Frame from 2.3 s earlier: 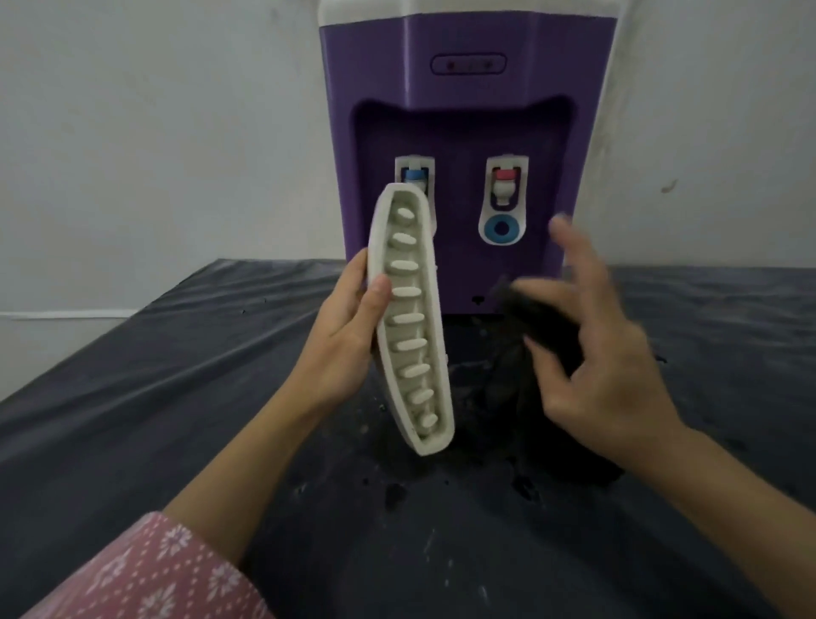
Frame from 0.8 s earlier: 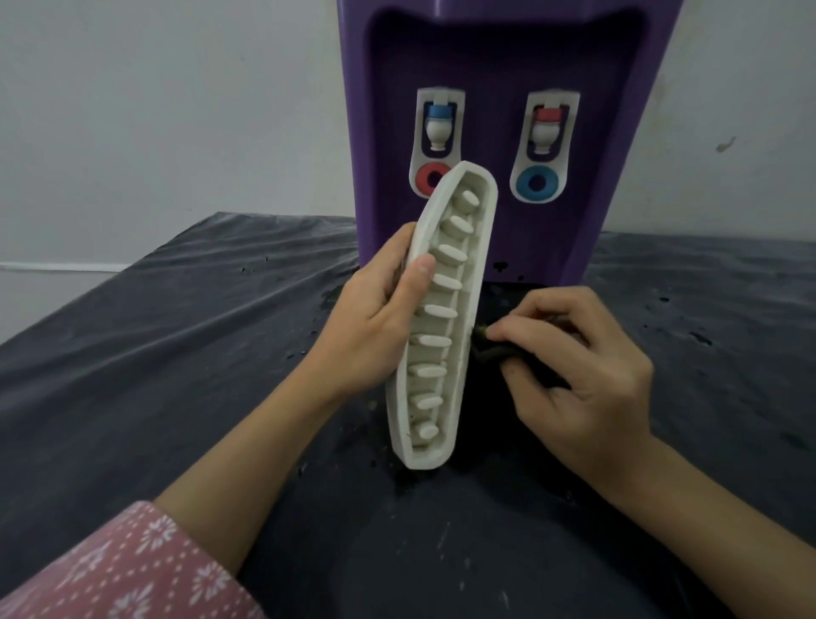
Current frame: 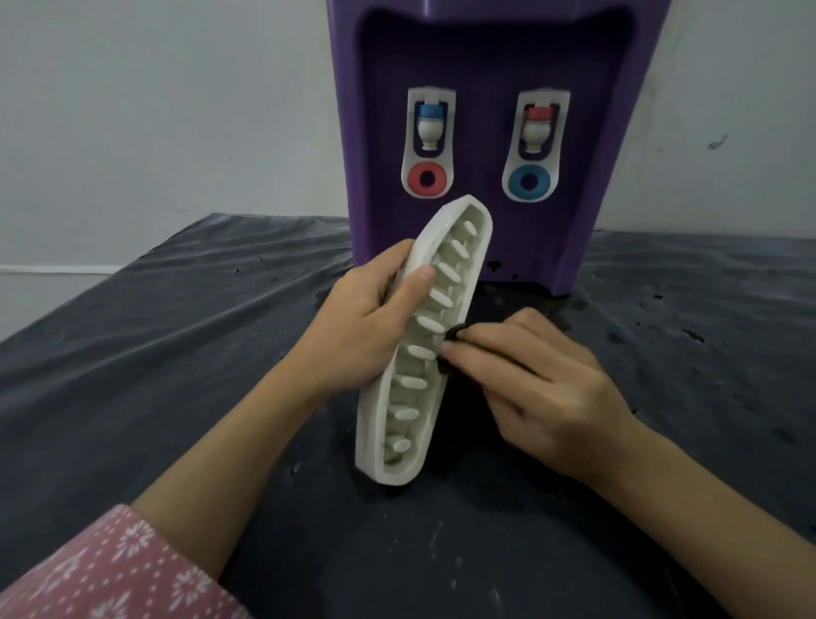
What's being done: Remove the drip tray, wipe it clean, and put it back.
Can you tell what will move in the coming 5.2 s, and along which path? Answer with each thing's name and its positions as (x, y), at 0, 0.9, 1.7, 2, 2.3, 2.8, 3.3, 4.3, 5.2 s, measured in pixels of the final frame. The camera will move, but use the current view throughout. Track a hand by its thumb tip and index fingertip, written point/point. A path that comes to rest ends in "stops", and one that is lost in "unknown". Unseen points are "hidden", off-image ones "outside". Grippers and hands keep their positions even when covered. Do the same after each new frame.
white ribbed drip tray: (422, 340) (412, 366) (408, 372) (408, 362) (404, 364) (402, 330) (408, 318) (324, 236) (354, 251)
dark cleaning cloth: (469, 370) (482, 375) (456, 381) (454, 382) (456, 381) (490, 366) (462, 355) (512, 391) (508, 360)
left hand: (434, 264)/(447, 272) (433, 278)/(432, 305) (431, 284)/(437, 306) (424, 278)/(439, 293) (427, 279)/(439, 294) (410, 259)/(452, 251) (409, 249)/(440, 228) (289, 234)/(281, 202) (328, 243)/(313, 228)
right hand: (479, 340)/(459, 330) (472, 355)/(468, 354) (463, 354)/(468, 383) (461, 352)/(465, 384) (464, 348)/(463, 378) (496, 339)/(505, 350) (459, 351)/(450, 354) (427, 372)/(424, 378) (471, 323)/(483, 281)

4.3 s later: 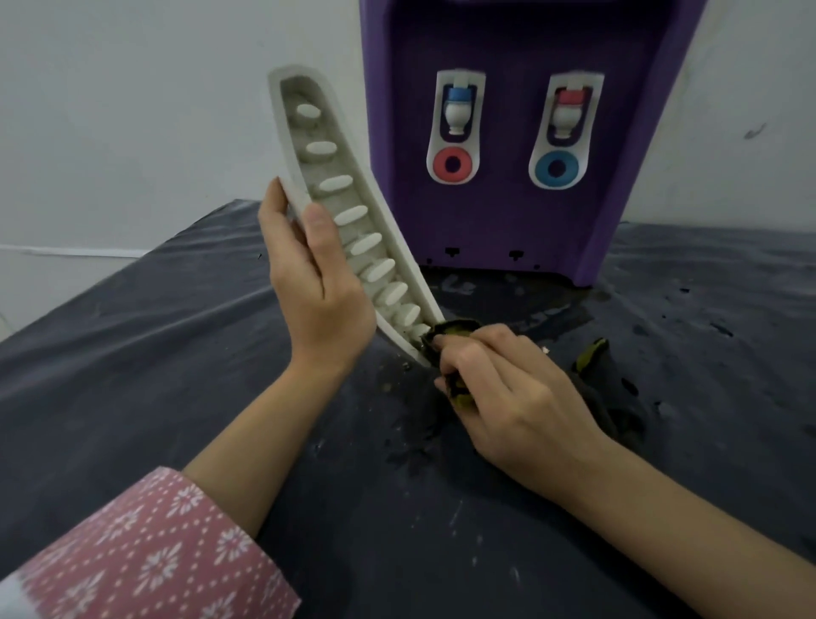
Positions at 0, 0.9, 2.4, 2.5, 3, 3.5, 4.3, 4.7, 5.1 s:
white ribbed drip tray: (352, 217) (381, 233) (399, 251) (396, 252) (401, 255) (412, 249) (388, 261) (405, 253) (407, 252)
dark cleaning cloth: (535, 376) (533, 345) (533, 355) (547, 357) (589, 378) (515, 347) (511, 332) (593, 374) (592, 375)
left hand: (318, 214)/(310, 183) (356, 225)/(341, 210) (376, 239)/(366, 230) (373, 241)/(365, 232) (378, 246)/(367, 235) (396, 243)/(382, 228) (373, 251)/(361, 250) (394, 248)/(376, 244) (402, 250)/(384, 241)
right hand: (450, 355)/(447, 361) (497, 307)/(510, 265) (491, 331)/(525, 274) (524, 310)/(564, 258) (492, 363)/(475, 316) (486, 338)/(505, 315) (479, 324)/(483, 302) (489, 319)/(466, 303) (473, 356)/(458, 315)

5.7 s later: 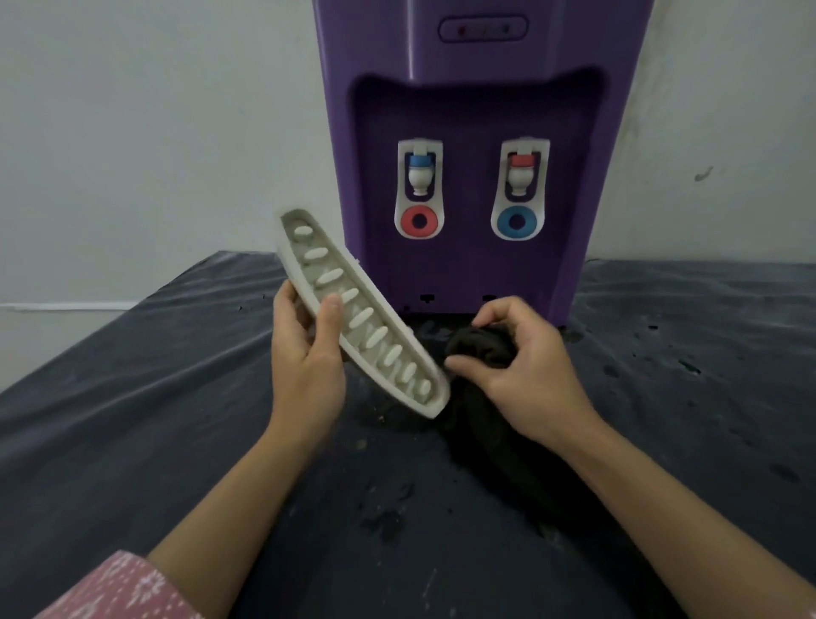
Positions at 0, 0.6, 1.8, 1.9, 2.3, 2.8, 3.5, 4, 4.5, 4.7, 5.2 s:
white ribbed drip tray: (357, 313) (369, 349) (357, 333) (357, 331) (375, 323) (367, 322) (379, 321) (380, 322) (387, 322) (377, 322) (348, 324)
dark cleaning cloth: (504, 428) (400, 401) (432, 363) (415, 373) (444, 378) (548, 429) (556, 435) (555, 435) (445, 366) (432, 395) (501, 451)
left hand: (332, 293)/(330, 267) (348, 292)/(367, 277) (325, 291)/(343, 274) (329, 292)/(343, 271) (353, 294)/(330, 254) (344, 291)/(331, 258) (358, 297)/(316, 246) (357, 297)/(314, 242) (370, 293)/(335, 241) (355, 295)/(320, 240) (316, 288)/(327, 261)
right hand: (441, 359)/(470, 328) (397, 410)/(384, 383) (391, 349)/(412, 331) (380, 369)/(394, 351) (402, 351)/(401, 336) (408, 376)/(397, 355) (410, 382)/(419, 399) (410, 380)/(417, 394) (418, 348)/(418, 357) (414, 387)/(416, 393) (426, 337)/(422, 340)

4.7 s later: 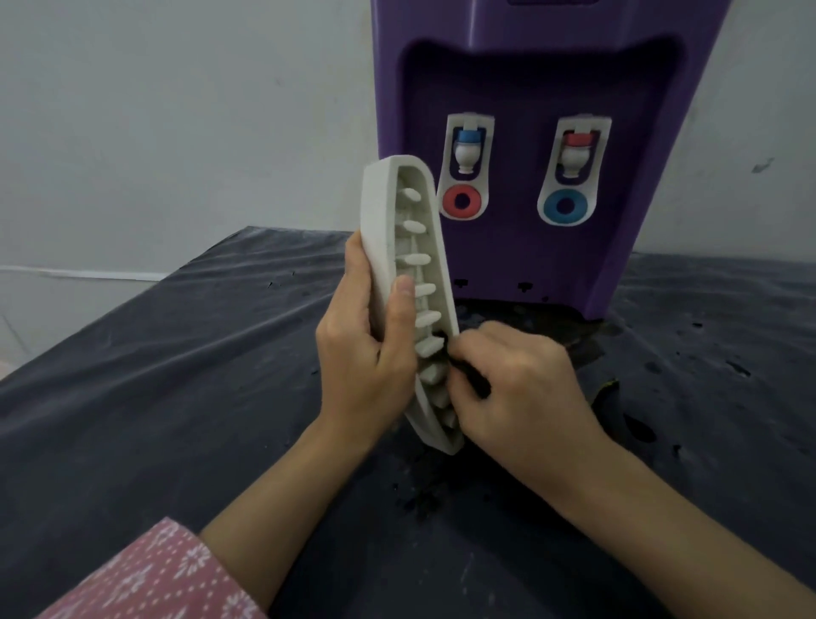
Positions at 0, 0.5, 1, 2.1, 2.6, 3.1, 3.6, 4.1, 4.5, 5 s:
white ribbed drip tray: (422, 301) (389, 302) (363, 279) (432, 314) (444, 336) (448, 314) (444, 310) (458, 286) (471, 274) (489, 267)
dark cleaning cloth: (474, 379) (549, 441) (526, 439) (500, 439) (504, 440) (504, 429) (522, 437) (494, 391) (512, 352) (448, 393)
left hand: (404, 271)/(368, 213) (360, 263)/(370, 237) (329, 263)/(321, 253) (412, 300)/(409, 278) (403, 305)/(402, 304) (383, 286)/(394, 297) (380, 282)/(392, 286) (377, 270)/(397, 270) (381, 279)/(411, 274) (396, 289)/(422, 277)
right hand: (455, 370)/(458, 376) (472, 319)/(470, 321) (472, 315)/(462, 298) (463, 357)/(444, 344) (479, 347)/(467, 339) (497, 345)/(475, 321) (488, 339)/(472, 336) (468, 336)/(447, 318) (501, 305)/(493, 282) (446, 352)/(417, 331)

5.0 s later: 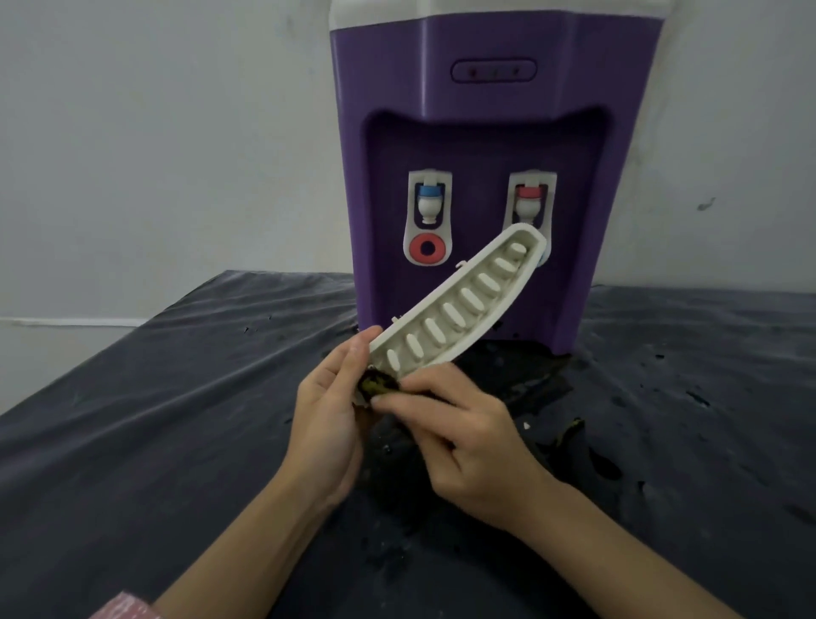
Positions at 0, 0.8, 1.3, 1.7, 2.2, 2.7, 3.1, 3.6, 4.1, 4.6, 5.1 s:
white ribbed drip tray: (451, 314) (422, 344) (407, 379) (406, 377) (413, 378) (409, 351) (408, 341) (411, 344) (416, 363) (424, 380) (445, 373)
dark cleaning cloth: (414, 440) (484, 447) (474, 480) (479, 463) (544, 471) (539, 439) (533, 440) (509, 456) (504, 451) (448, 458) (417, 384)
left hand: (361, 339)/(389, 324) (357, 329)/(368, 317) (360, 332)/(367, 326) (355, 328)/(364, 321) (365, 336)/(370, 327) (328, 319)/(343, 313) (310, 321)/(340, 323) (313, 324)/(343, 333) (294, 320)/(367, 340) (338, 333)/(379, 344) (343, 335)/(374, 352)
right hand: (412, 399)/(382, 380) (456, 350)/(450, 303) (425, 406)/(401, 354) (445, 360)/(439, 316) (421, 412)/(398, 371) (556, 310)/(563, 286) (528, 325)/(539, 293) (479, 353)/(477, 315) (484, 338)/(482, 311) (420, 365)/(411, 314) (407, 395)/(384, 323)

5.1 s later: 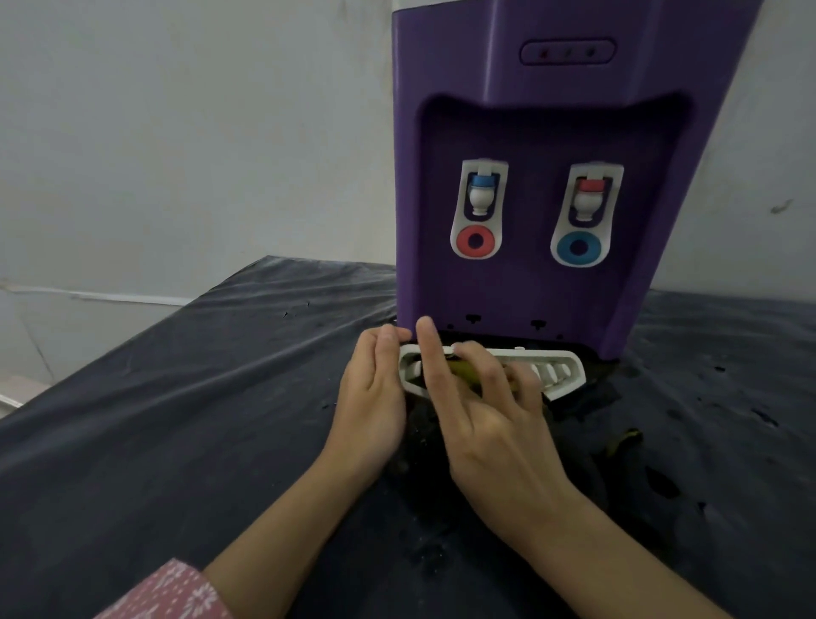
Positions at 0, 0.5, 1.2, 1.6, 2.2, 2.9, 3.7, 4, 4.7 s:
white ribbed drip tray: (491, 370) (495, 385) (463, 313) (481, 303) (352, 270) (383, 261) (343, 266) (371, 267) (378, 261)
dark cleaning cloth: (465, 379) (456, 421) (538, 471) (539, 457) (518, 443) (479, 433) (478, 390) (487, 419) (485, 414)
left hand: (387, 325)/(418, 344) (404, 344)/(426, 336) (359, 301)/(405, 316) (432, 353)/(449, 328) (393, 336)/(382, 315) (418, 354)/(405, 323) (408, 349)/(390, 315) (431, 367)/(410, 329) (447, 364)/(419, 331)
right hand: (453, 390)/(435, 314) (433, 400)/(448, 307) (506, 346)/(480, 347) (499, 337)/(498, 328) (473, 352)/(478, 311) (445, 381)/(509, 296) (457, 394)/(437, 360) (458, 388)/(448, 375) (463, 361)/(455, 357)

